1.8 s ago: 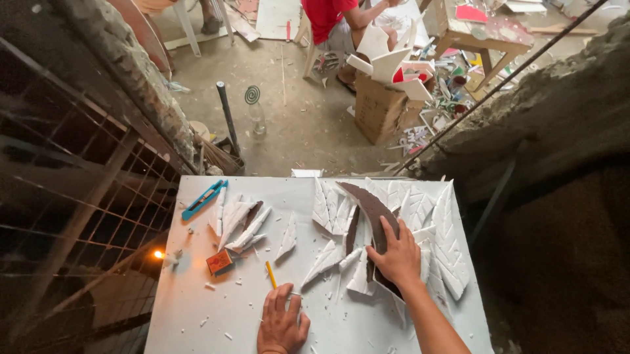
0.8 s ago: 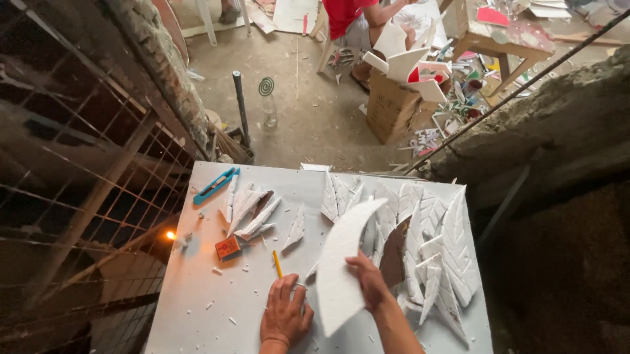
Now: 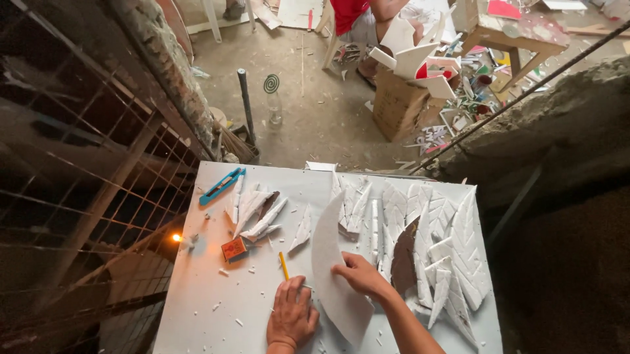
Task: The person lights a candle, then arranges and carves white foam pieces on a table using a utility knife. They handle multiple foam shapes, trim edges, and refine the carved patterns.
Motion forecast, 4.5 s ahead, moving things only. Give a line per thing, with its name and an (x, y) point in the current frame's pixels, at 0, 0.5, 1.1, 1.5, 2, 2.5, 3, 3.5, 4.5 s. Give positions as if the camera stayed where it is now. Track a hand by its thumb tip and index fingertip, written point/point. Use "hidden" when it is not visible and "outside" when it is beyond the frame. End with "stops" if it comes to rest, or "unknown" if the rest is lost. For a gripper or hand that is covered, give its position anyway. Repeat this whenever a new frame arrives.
large smooth crescent foam piece with brown back: (333, 270) (327, 282) (327, 282) (327, 282) (327, 282) (327, 282) (329, 285) (335, 264) (451, 244)
small pointed foam leaf: (302, 230) (302, 230) (302, 230) (302, 230) (302, 230) (302, 230) (302, 230) (302, 230) (286, 230)
broad pointed carved foam piece: (353, 206) (343, 200) (346, 213) (420, 192) hidden hidden hidden hidden hidden
left hand: (313, 307)/(309, 290) (313, 308)/(308, 285) (313, 308)/(308, 285) (314, 306)/(307, 285) (315, 305)/(309, 284) (314, 307)/(308, 286) (314, 307)/(309, 286) (314, 301)/(309, 281) (354, 220)/(356, 199)
right hand: (335, 267)/(328, 268) (336, 202)/(349, 182) (329, 226)/(344, 200) (404, 208)/(425, 190) (425, 221)/(439, 208) (401, 236)/(406, 208) (361, 285)/(336, 263) (323, 294)/(341, 250) (344, 307)/(331, 285)

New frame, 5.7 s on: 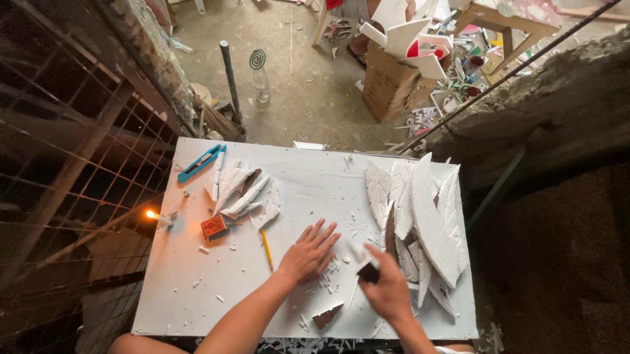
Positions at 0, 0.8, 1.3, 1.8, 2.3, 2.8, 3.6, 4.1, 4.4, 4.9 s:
curved carved foam feather: (378, 192) (378, 192) (378, 192) (378, 192) (378, 192) (378, 192) (375, 184) (339, 178) (321, 180) (321, 180)
small carved foam wedge: (327, 316) (323, 309) (299, 292) (308, 283) (326, 252) (326, 252) (326, 252) (326, 252) (326, 252) (345, 266)
triangular foam piece with brown back: (367, 267) (364, 195) (364, 195) (364, 195) (355, 193) (266, 180) (229, 183) stops
left hand: (335, 259)/(340, 236) (321, 314)/(321, 303) (294, 307)/(299, 288) (311, 291)/(311, 284) (278, 272)/(275, 251) (278, 271)/(272, 249) stops
right hand: (360, 276)/(365, 246) (335, 223)/(339, 202) (341, 316)/(339, 289) unknown

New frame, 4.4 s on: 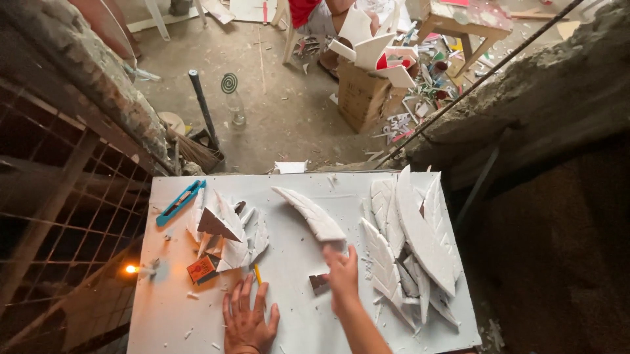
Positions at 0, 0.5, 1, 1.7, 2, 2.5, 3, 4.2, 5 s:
large smooth crescent foam piece with brown back: (419, 231) (419, 231) (430, 194) (336, 244) (313, 211) (303, 242) (293, 268) hidden hidden
small carved foam wedge: (319, 281) (344, 297) (339, 307) stops
right hand: (327, 249)/(347, 243) (353, 285)/(358, 266) (418, 216)/(435, 194) (339, 225)/(345, 219) (335, 244)/(339, 233) (302, 263)/(306, 237) (293, 293)/(285, 250) unknown

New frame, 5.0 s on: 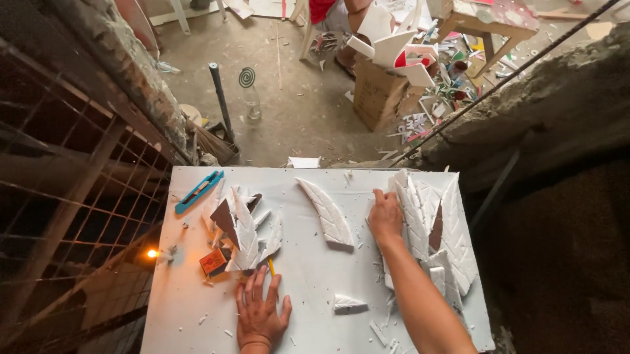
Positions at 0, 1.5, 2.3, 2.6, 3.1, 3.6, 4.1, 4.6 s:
large carved foam feather: (457, 234) (457, 234) (457, 234) (455, 239) (452, 229) (520, 183) (331, 227) (366, 237)
right hand: (379, 206)/(375, 192) (417, 222)/(442, 204) (422, 219)/(424, 209) (454, 239)/(468, 230) (447, 240)/(464, 232) (499, 208)/(513, 200) (339, 237)/(340, 226) (375, 247)/(372, 236)

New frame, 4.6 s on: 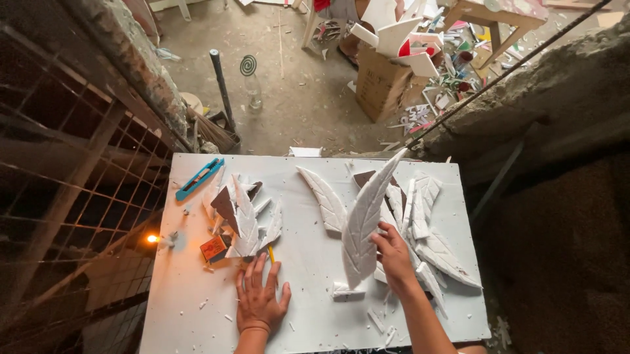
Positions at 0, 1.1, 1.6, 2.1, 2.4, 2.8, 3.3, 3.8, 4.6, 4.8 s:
large carved foam feather: (364, 221) (136, 336) (145, 328) (147, 325) (147, 321) (164, 313) stops
right hand: (374, 233)/(371, 224) (195, 321)/(176, 306) (186, 307)/(190, 303) (175, 310)/(176, 307) (180, 322)/(178, 308) (259, 274)/(258, 257) (391, 237)/(418, 207) (416, 224)/(430, 210) (343, 216)/(353, 197) (368, 200)/(384, 176)

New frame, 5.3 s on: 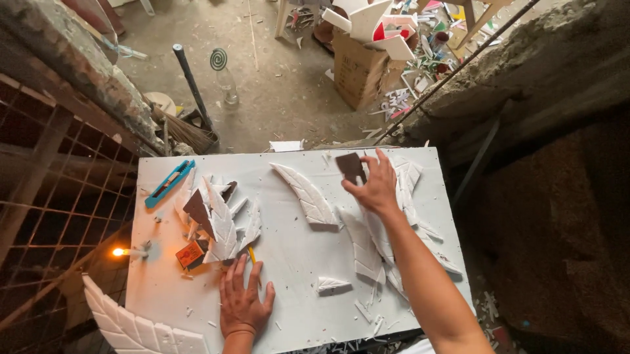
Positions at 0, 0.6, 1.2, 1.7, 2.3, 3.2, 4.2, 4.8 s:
curved carved foam feather: (309, 196) (309, 196) (309, 196) (314, 187) stops
carved foam leaf with brown back: (352, 170) (358, 186) (283, 218) stops
pointed carved foam feather: (370, 225) (370, 225) (370, 225) (370, 225) (370, 225) (370, 225) (373, 208) (375, 206)
right hand: (345, 182)/(360, 161) (371, 187)/(392, 149) (285, 250)/(299, 230) (318, 221)/(321, 211) (313, 213)/(317, 201) (402, 190)/(422, 172) (363, 229)/(375, 201) (375, 198)/(375, 195)

